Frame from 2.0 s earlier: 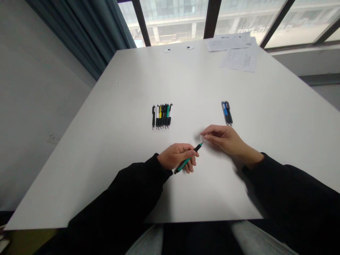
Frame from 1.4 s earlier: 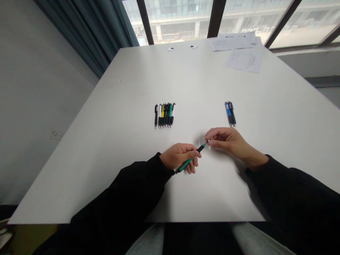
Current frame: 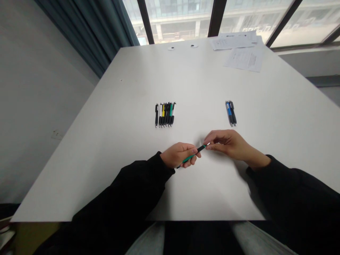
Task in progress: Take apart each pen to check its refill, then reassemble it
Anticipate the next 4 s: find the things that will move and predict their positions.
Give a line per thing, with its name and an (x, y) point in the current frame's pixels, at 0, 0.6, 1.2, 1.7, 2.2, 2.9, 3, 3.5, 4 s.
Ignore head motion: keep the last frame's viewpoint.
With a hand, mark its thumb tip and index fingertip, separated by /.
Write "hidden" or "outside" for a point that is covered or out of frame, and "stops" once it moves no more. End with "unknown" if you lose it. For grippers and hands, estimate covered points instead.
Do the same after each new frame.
green and black pen: (191, 156) (192, 156) (194, 157) (194, 157) (193, 157) (193, 161) (193, 160) (194, 163) (184, 134)
left hand: (200, 150)/(199, 158) (201, 151)/(200, 159) (202, 153)/(201, 161) (202, 154)/(201, 161) (202, 152)/(201, 160) (206, 159)/(201, 162) (206, 158)/(200, 161) (207, 161)/(201, 163) (183, 130)/(182, 130)
right hand: (207, 148)/(206, 145) (204, 149)/(205, 149) (207, 153)/(207, 151) (205, 149)/(212, 155) (205, 147)/(210, 154) (201, 148)/(219, 153) (200, 146)/(219, 153) (200, 147)/(218, 153) (203, 163)/(193, 134)

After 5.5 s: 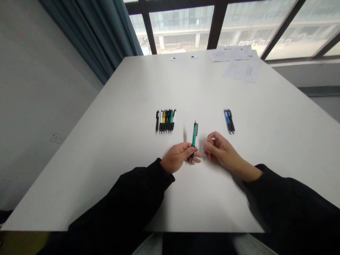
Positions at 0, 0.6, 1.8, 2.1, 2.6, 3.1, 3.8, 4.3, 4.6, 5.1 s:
green and black pen: (194, 140) (205, 124) (226, 121) stops
white and black pen: (174, 121) (174, 121) (174, 121) (175, 120) (175, 122) (185, 128) (195, 136) (194, 134) (194, 134) (195, 137)
left hand: (198, 148)/(197, 151) (199, 145)/(193, 139) (174, 127)/(171, 122) (177, 129)/(173, 126) (177, 130)/(173, 130) (178, 131)/(178, 131) (180, 138)/(177, 133) (175, 133)/(175, 133) (175, 133)/(176, 135) (176, 134)/(177, 140)
right hand: (205, 142)/(207, 145) (205, 141)/(207, 145) (225, 133)/(230, 137) (225, 132)/(229, 137) (226, 132)/(230, 138) (220, 130)/(225, 137) (214, 137)/(214, 134) (211, 136)/(211, 137) (213, 135)/(213, 138) (214, 134)/(215, 144)

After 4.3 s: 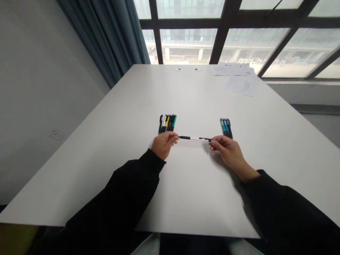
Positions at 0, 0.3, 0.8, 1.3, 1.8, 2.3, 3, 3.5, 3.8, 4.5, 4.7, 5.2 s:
white and black pen: (194, 138) (195, 139) (196, 141) (196, 142) (201, 142) (207, 158) (204, 160) (197, 155) (183, 149) (183, 163) (182, 160) (182, 156)
left hand: (177, 136)/(177, 137) (177, 137)/(177, 138) (178, 137)/(178, 143) (178, 138)/(176, 148) (187, 144)/(185, 151) (210, 179)/(210, 174) (208, 179)/(207, 174) (208, 173)/(205, 168) (201, 157)/(197, 152) (200, 161)/(190, 168) (198, 156)/(191, 167) (196, 149)/(191, 166)
right hand: (211, 141)/(211, 143) (212, 140)/(212, 144) (213, 140)/(213, 149) (214, 139)/(214, 151) (216, 136)/(215, 143) (207, 145)/(206, 140) (206, 152)/(203, 140) (206, 152)/(202, 140) (203, 156)/(203, 165) (201, 155)/(205, 167) (201, 155)/(204, 167) (201, 154)/(201, 163)

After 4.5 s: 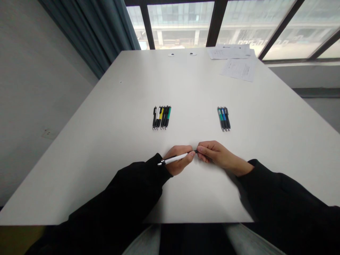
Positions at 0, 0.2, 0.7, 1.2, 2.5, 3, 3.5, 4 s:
white and black pen: (177, 157) (176, 154) (176, 150) (176, 149) (171, 143) (171, 142) (171, 143) (167, 141)
small pen spring: hidden hidden hidden hidden hidden hidden (196, 144) (203, 141)
left hand: (196, 153)/(186, 161) (193, 148)/(187, 160) (191, 142)/(186, 159) (190, 142)/(187, 159) (183, 137)/(191, 144) (184, 138)/(191, 146) (186, 140)/(192, 148) (180, 138)/(186, 145)
right hand: (197, 148)/(202, 159) (197, 148)/(201, 159) (196, 146)/(197, 155) (199, 148)/(196, 141) (200, 144)/(201, 142) (200, 144)/(196, 139) (197, 145)/(198, 146) (205, 142)/(208, 144)

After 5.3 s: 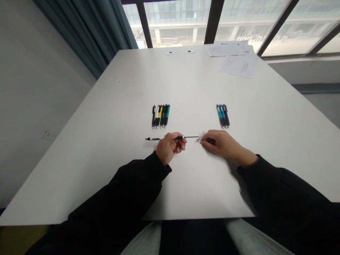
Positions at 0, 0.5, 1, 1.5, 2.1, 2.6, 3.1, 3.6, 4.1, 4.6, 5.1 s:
white and black pen: (165, 139) (165, 139) (168, 139) (166, 139) (160, 136) (160, 136) (160, 136) (160, 136) (161, 136) (171, 142) (192, 143)
thin ink refill: (192, 137) (192, 138) (195, 140) (197, 137) (197, 144) stops
left hand: (177, 135)/(183, 141) (178, 135)/(183, 141) (183, 137)/(189, 145) (180, 135)/(186, 143) (173, 130)/(176, 135) (173, 131)/(177, 136) (173, 131)/(177, 136) (173, 131)/(177, 136) (173, 131)/(177, 136) (183, 131)/(192, 146) (191, 149)/(186, 145)
right hand: (202, 143)/(202, 143) (204, 142)/(202, 143) (205, 143)/(203, 142) (210, 140)/(210, 141) (210, 144)/(208, 145) (209, 144)/(209, 144) (209, 144)/(209, 144) (209, 143)/(209, 143) (209, 143)/(208, 143) (204, 146)/(204, 140) (210, 146)/(213, 146)

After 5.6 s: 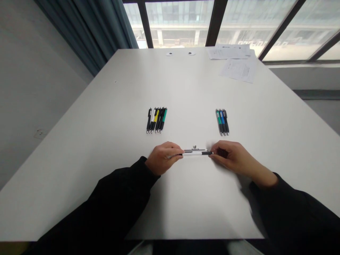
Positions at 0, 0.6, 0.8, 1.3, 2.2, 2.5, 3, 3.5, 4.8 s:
left hand: (182, 157)/(187, 154) (179, 153)/(183, 153) (180, 155)/(183, 154) (180, 156)/(179, 156) (180, 154)/(179, 154) (179, 155)/(179, 152) (180, 155)/(179, 153) (180, 155)/(179, 153) (182, 157)/(183, 151)

